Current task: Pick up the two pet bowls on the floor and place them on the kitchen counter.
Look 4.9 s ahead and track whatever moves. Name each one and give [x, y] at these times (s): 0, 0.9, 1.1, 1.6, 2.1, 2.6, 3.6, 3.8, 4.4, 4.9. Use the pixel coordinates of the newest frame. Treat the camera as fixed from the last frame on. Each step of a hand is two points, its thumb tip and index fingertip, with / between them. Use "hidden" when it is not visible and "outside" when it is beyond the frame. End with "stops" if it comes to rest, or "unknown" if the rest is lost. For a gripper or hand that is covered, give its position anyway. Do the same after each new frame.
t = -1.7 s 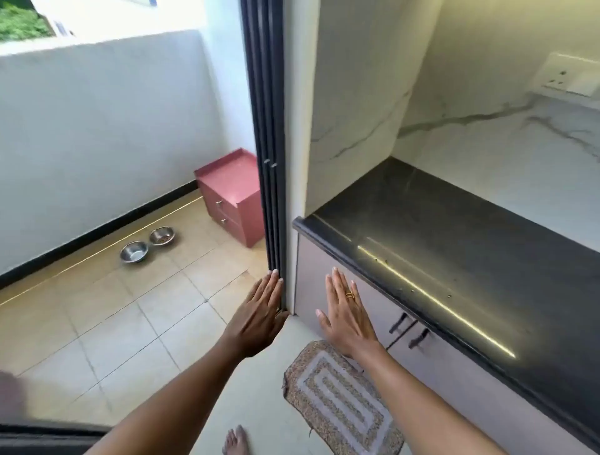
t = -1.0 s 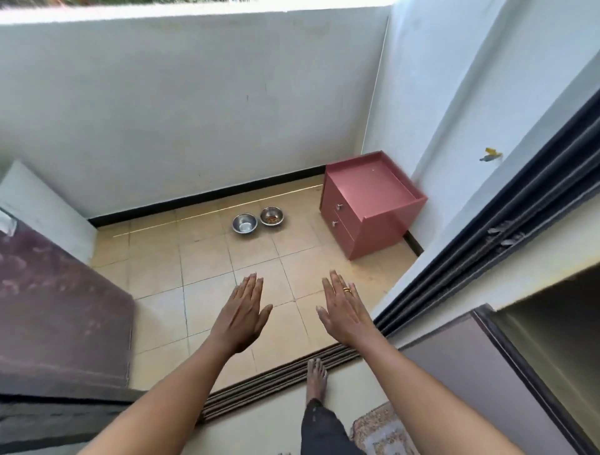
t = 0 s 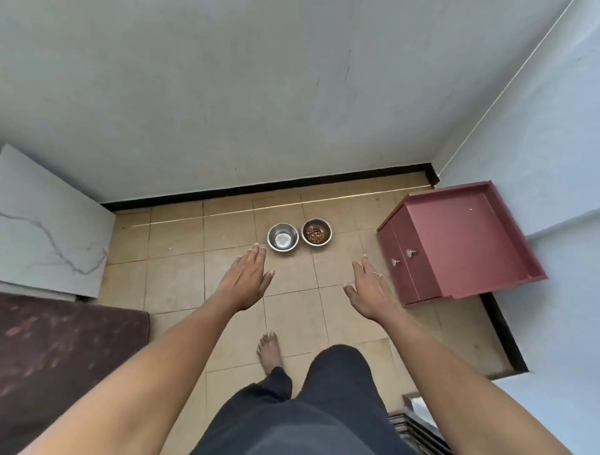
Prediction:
steel water bowl: [283, 237] [283, 235] [282, 237] [283, 230] [299, 198] [317, 186] outside outside hidden hidden
steel bowl with kibble: [317, 233] [315, 230] [316, 232] [320, 230] [344, 211] [364, 229] outside outside hidden hidden
left hand: [271, 268]/[261, 246] [278, 245]/[274, 252] [278, 247]/[279, 248] [276, 244]/[279, 242] [285, 203]/[286, 208] [299, 182]/[294, 190] outside outside outside outside
right hand: [348, 283]/[357, 264] [320, 238]/[330, 243] [323, 240]/[327, 244] [326, 236]/[327, 242] [356, 214]/[353, 230] [371, 251]/[364, 254] outside outside unknown

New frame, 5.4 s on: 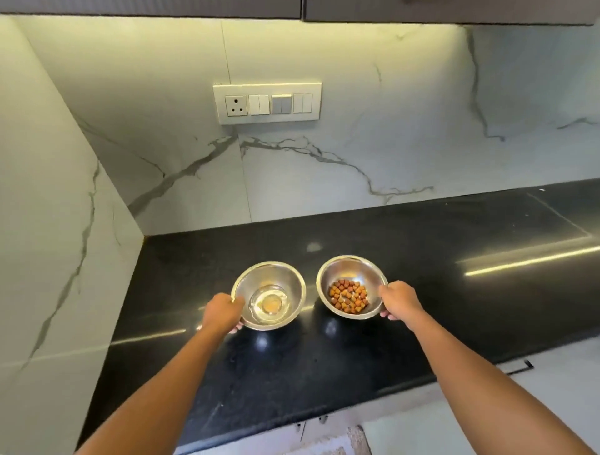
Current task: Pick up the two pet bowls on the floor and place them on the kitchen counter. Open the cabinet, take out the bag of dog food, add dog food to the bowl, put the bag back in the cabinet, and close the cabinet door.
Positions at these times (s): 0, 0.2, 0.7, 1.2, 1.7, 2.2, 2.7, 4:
brown cabinet door with instruction sheet: [448, 11] [448, 11] [448, 11] [448, 11] [448, 11] outside outside outside
left hand: [237, 305]/[242, 321] [245, 306]/[251, 323] [245, 316]/[249, 329] [254, 234]/[246, 223] [258, 10]/outside [256, 15]/outside [257, 15]/outside outside
right hand: [385, 289]/[380, 300] [383, 287]/[379, 298] [381, 288]/[383, 301] [366, 227]/[373, 218] [363, 45]/outside outside outside outside

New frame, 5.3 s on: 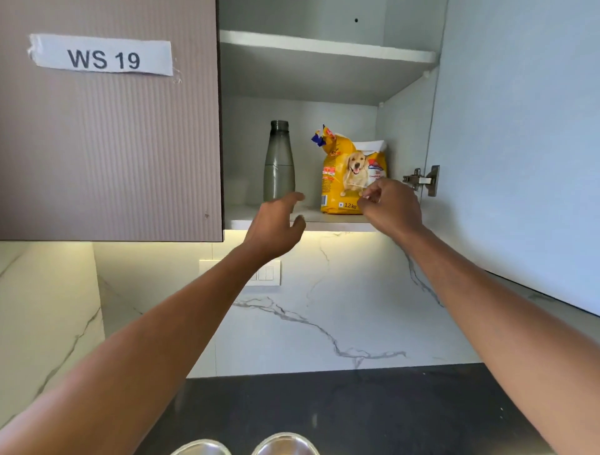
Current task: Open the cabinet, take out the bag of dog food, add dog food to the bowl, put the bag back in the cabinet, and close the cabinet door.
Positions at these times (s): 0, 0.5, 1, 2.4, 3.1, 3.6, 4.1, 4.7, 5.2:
yellow dog food bag: [352, 176] [354, 177] [352, 178] [230, 415] outside outside outside outside outside
left hand: [300, 216]/[301, 196] [316, 184]/[315, 186] [357, 184]/[327, 178] outside/[200, 396] outside outside outside outside outside
right hand: [358, 201]/[362, 197] [360, 164]/[377, 164] [361, 164]/[369, 177] [237, 449]/[282, 405] outside outside outside outside outside

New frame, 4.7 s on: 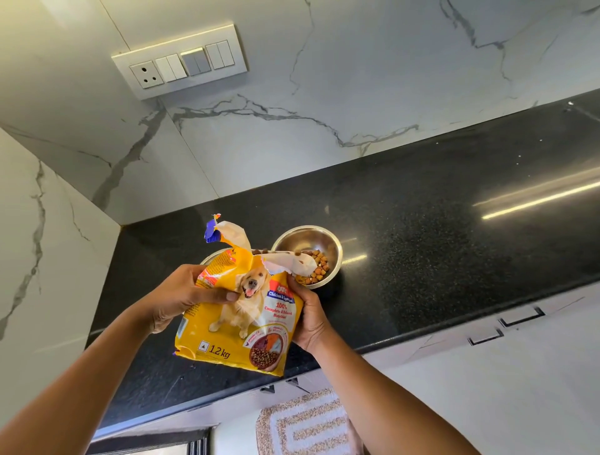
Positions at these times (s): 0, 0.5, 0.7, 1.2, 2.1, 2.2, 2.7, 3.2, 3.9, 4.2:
left hand: [235, 298]/[238, 278] [240, 292]/[243, 275] [241, 291]/[244, 276] [247, 290]/[245, 277] [245, 292]/[245, 277] [245, 291]/[245, 276] [246, 291]/[246, 276] [245, 293]/[246, 277] [243, 295]/[243, 282] [241, 290]/[243, 276]
right hand: [279, 278]/[262, 279] [285, 275]/[267, 276] [285, 276]/[265, 276] [286, 276]/[267, 278] [297, 280]/[270, 278] [297, 280]/[270, 279] [292, 277]/[268, 279] [290, 276]/[269, 281] [293, 283]/[267, 285] [292, 277]/[267, 280]

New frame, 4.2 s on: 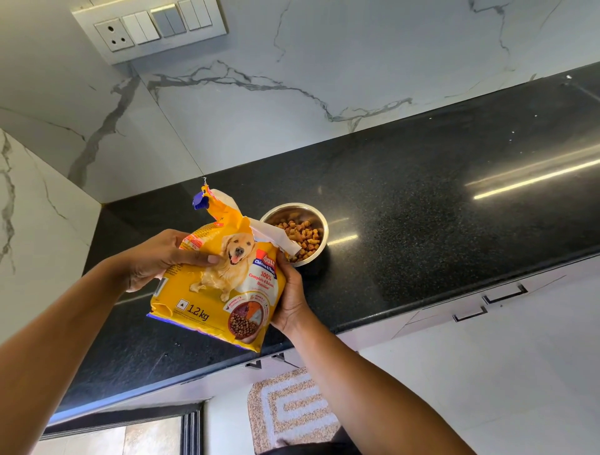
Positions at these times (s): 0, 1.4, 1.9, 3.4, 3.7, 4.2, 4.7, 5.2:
yellow dog food bag: [223, 281] [225, 278] [225, 282] [229, 273] [228, 281] [233, 290] [178, 285] [52, 280]
left hand: [214, 266]/[222, 253] [208, 265]/[220, 251] [206, 266]/[217, 253] [215, 255]/[223, 246] [220, 262]/[220, 253] [215, 285]/[217, 258] [180, 313]/[165, 254] outside/[36, 214]
right hand: [275, 254]/[251, 258] [274, 244]/[248, 251] [274, 244]/[253, 252] [279, 243]/[252, 250] [282, 245]/[254, 251] [279, 246]/[257, 253] [200, 234]/[217, 222] outside/[144, 150]

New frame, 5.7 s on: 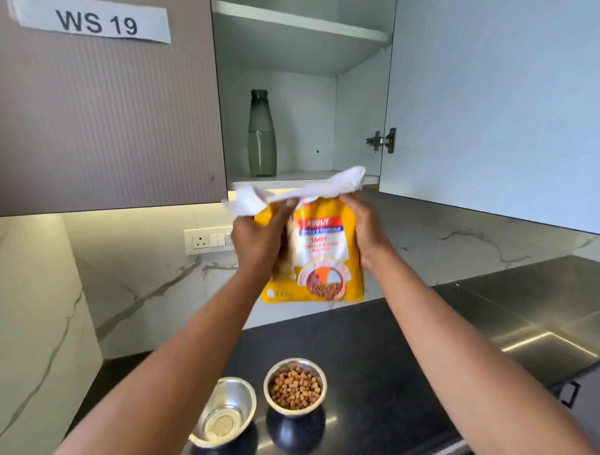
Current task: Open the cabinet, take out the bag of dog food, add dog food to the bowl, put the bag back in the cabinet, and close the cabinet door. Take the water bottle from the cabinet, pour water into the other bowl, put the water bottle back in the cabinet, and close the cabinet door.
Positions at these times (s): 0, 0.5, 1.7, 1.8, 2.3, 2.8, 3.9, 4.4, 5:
yellow dog food bag: [309, 242] [331, 114] [327, 141] stops
gray-green water bottle: [262, 134] [262, 134] [262, 134] [262, 134] [262, 134] [262, 134] [272, 135] [289, 136] [234, 341]
left hand: [292, 197]/[280, 226] [339, 145]/[302, 122] [320, 168]/[300, 151] [320, 168]/[299, 149] [320, 168]/[299, 147] [293, 150]/[291, 146] [257, 159]/[252, 144] [255, 175]/[256, 168] [201, 350]/[201, 342]
right hand: [328, 193]/[323, 206] [357, 71]/[347, 91] [333, 169]/[347, 155] [334, 168]/[349, 154] [333, 164]/[342, 154] [318, 156]/[327, 153] [259, 143]/[278, 137] [272, 150]/[297, 141] [213, 369]/[241, 335]

